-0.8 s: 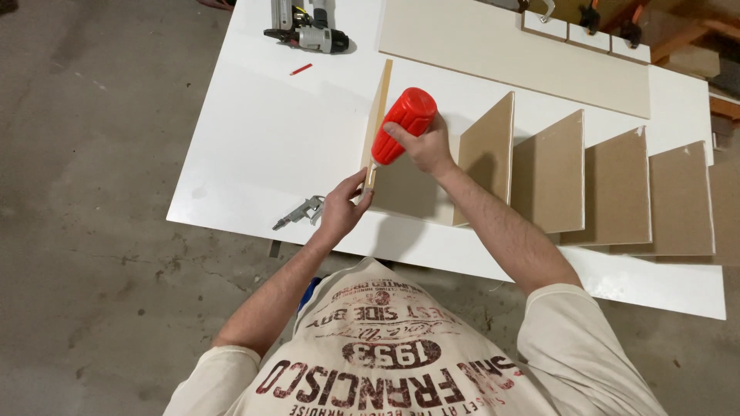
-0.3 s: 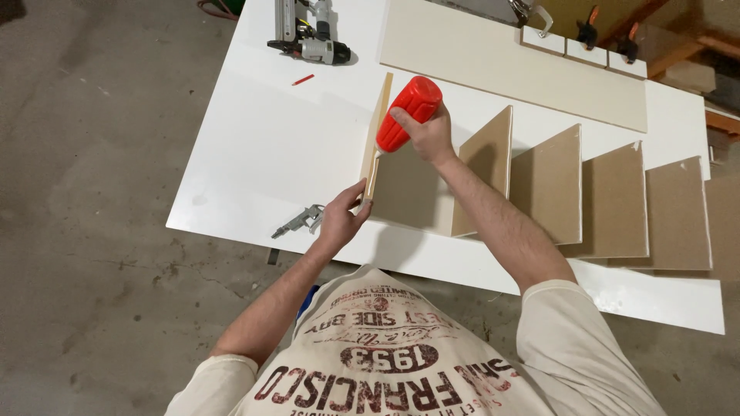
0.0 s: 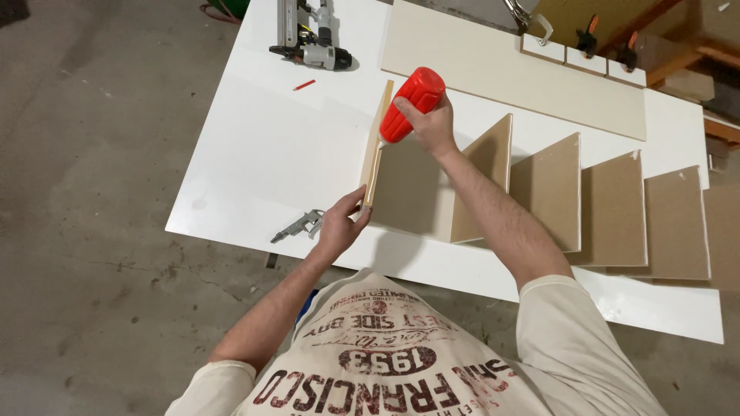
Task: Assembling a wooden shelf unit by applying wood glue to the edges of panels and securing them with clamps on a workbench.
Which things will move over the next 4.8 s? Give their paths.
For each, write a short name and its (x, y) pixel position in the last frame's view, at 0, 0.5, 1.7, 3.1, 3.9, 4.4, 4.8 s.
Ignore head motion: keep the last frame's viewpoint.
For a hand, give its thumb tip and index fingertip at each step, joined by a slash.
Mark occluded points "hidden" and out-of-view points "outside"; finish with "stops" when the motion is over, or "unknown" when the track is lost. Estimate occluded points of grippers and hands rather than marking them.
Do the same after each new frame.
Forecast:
red glue bottle: (412, 104) (414, 79) (424, 35) (308, 310) (211, 173) (237, 125) (236, 113)
left hand: (368, 212)/(364, 186) (369, 210)/(364, 188) (368, 213)/(364, 189) (335, 318)/(317, 296) (79, 334)/(85, 333) outside (3, 65)/outside
right hand: (396, 101)/(414, 89) (403, 73)/(413, 70) (411, 29)/(424, 24) (318, 344)/(311, 294) (197, 183)/(223, 168) (230, 128)/(250, 128) (230, 127)/(231, 138)

